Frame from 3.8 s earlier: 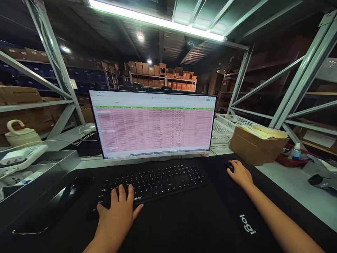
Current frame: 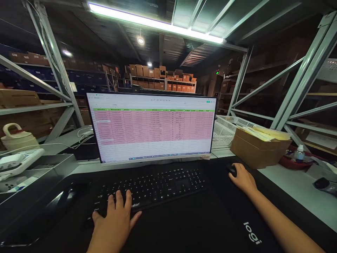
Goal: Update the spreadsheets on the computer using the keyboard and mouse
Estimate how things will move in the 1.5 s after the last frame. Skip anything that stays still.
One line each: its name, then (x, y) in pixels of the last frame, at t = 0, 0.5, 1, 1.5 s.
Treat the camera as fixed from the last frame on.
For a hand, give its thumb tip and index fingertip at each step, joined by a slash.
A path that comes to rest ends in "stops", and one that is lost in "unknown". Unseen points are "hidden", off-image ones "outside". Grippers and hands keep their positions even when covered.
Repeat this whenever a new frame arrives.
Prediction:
left hand: (133, 207)/(129, 191) (132, 206)/(129, 192) (137, 205)/(141, 191) (146, 242)/(151, 246)

